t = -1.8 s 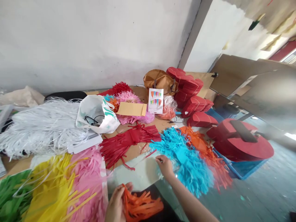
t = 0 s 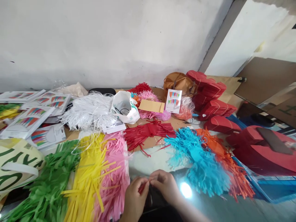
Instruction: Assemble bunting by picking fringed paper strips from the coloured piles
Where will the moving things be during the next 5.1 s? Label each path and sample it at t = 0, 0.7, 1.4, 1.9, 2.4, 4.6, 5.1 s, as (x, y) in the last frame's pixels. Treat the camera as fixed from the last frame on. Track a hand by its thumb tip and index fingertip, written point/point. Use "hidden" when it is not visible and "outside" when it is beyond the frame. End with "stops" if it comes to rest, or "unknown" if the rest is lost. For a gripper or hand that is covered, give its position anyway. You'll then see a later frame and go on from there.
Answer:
orange paper tassel: (141, 189) (143, 206) (150, 186) (124, 169) (98, 169) hidden hidden
white string: hidden hidden hidden hidden hidden (195, 192) (178, 185)
left hand: (149, 181)/(149, 183) (148, 180)/(149, 182) (146, 169)/(145, 173) (121, 166)/(124, 165) (99, 163)/(102, 163) unknown
right hand: (149, 181)/(150, 178) (150, 177)/(149, 176) (149, 167)/(148, 170) (126, 162)/(123, 167) (105, 161)/(102, 164) (231, 156)/(234, 156) unknown

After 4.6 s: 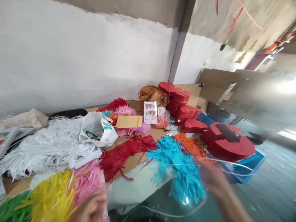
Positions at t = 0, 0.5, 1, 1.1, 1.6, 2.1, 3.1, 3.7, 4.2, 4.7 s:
orange paper tassel: hidden hidden outside outside (126, 220) outside hidden hidden hidden outside
white string: (178, 215) (163, 211) (149, 209) (147, 209) (133, 205) (132, 206) (149, 220) stops
blue fringed paper strip: hidden hidden hidden hidden hidden hidden hidden hidden (171, 149) (127, 146)

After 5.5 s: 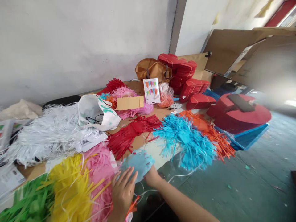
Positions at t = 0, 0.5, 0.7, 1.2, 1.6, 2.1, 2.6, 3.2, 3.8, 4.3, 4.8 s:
blue fringed paper strip: (138, 164) (149, 159) (151, 161) (151, 163) (151, 161) (152, 160) stops
left hand: (132, 177)/(139, 171) (152, 169)/(159, 166) (138, 168)/(145, 160) (150, 166)/(149, 169) (145, 160)/(145, 163) (147, 162)/(151, 162) (146, 163)/(149, 162) (144, 157)/(144, 163) (147, 161)/(149, 161) (145, 162)/(146, 164) (145, 162)/(148, 162)
right hand: (137, 166)/(134, 161) (163, 170)/(159, 164) (160, 165)/(156, 166) (155, 161)/(157, 164) (154, 156)/(155, 158) (157, 164)/(153, 162) (158, 159)/(156, 159) (155, 154)/(157, 154) (154, 158)/(153, 158) (157, 155)/(158, 154) (155, 153)/(157, 152)

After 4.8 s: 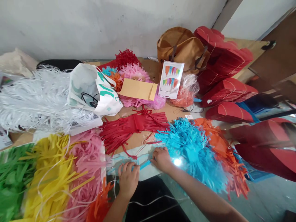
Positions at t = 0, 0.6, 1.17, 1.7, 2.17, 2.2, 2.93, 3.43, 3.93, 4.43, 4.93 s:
white string: (150, 203) (150, 203) (150, 203) (150, 203) (150, 203) (150, 203) (150, 203) (150, 203) (164, 198) (138, 207) outside
blue fringed paper strip: (144, 165) (144, 166) (145, 166) (146, 165) (146, 166) (146, 165) outside (134, 210) outside outside outside
left hand: (137, 169)/(140, 169) (141, 170)/(143, 168) (137, 170)/(139, 172) (137, 169)/(145, 168) (142, 167)/(146, 166) (142, 166)/(146, 166) outside unknown
right hand: (151, 160)/(154, 159) (147, 163)/(148, 165) (152, 164)/(153, 165) (152, 163)/(151, 163) (149, 165)/(147, 166) (149, 165)/(147, 167) outside/(128, 221) (136, 191)/(139, 185) (167, 159)/(163, 156) outside/(133, 219) outside

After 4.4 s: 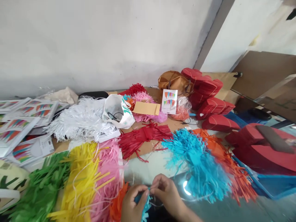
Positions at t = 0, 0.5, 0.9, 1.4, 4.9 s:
white string: (155, 187) (148, 210) (151, 213) (162, 204) (160, 185)
blue fringed paper strip: (145, 202) outside (137, 221) (150, 199) hidden
left hand: (148, 189)/(148, 191) (143, 218)/(143, 220) (147, 216)/(145, 221) (158, 193)/(159, 194) unknown
right hand: (149, 190)/(154, 186) (147, 221)/(144, 218) (151, 216)/(150, 221) (161, 190)/(160, 193) (164, 187)/(169, 204)

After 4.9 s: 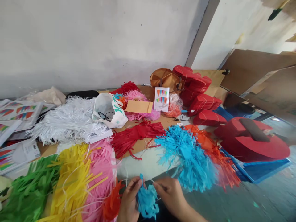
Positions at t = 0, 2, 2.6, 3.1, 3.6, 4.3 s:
red fringed paper strip: hidden hidden hidden (137, 128) (143, 149) (148, 158)
right hand: (153, 182)/(159, 198) (139, 135)/(138, 137) (139, 131)/(138, 132) (137, 137)/(134, 134) (170, 143)/(161, 143) (152, 165)/(150, 165)

